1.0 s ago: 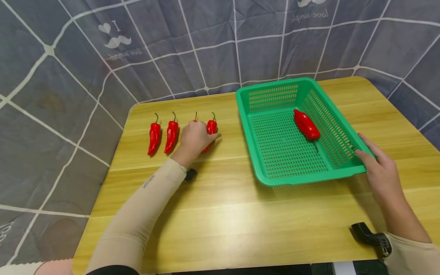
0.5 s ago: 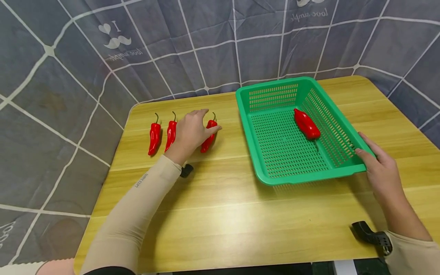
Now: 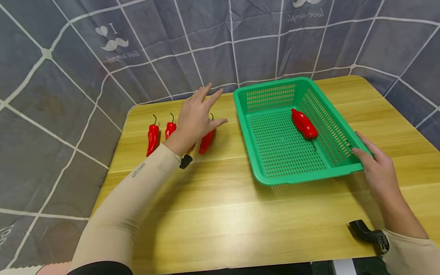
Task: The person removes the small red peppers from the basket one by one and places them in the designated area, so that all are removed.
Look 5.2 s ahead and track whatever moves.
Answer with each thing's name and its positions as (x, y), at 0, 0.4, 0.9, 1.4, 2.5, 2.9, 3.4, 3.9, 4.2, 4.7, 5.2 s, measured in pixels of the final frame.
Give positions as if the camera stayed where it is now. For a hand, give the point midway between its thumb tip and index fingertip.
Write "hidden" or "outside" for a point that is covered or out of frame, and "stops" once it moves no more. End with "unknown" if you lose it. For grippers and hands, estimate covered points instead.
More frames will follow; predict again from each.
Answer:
small red pepper: (305, 125) (305, 125) (305, 125) (305, 125) (305, 125) (302, 127) (301, 129) (301, 126) (300, 121) (305, 114) (268, 75)
left hand: (222, 105) (239, 102) (261, 99) (284, 103) (296, 125) (298, 125) (296, 127) (296, 124) (295, 120) (300, 113) (266, 77)

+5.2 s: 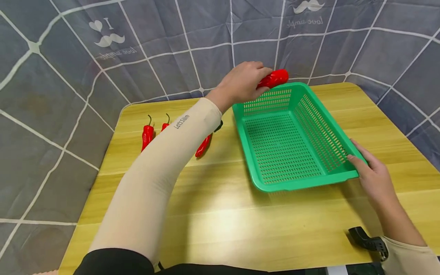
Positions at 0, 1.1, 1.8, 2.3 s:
small red pepper: (272, 79) (156, 99) (129, 138) (133, 143)
left hand: (268, 80) (153, 97) (124, 134) (128, 141)

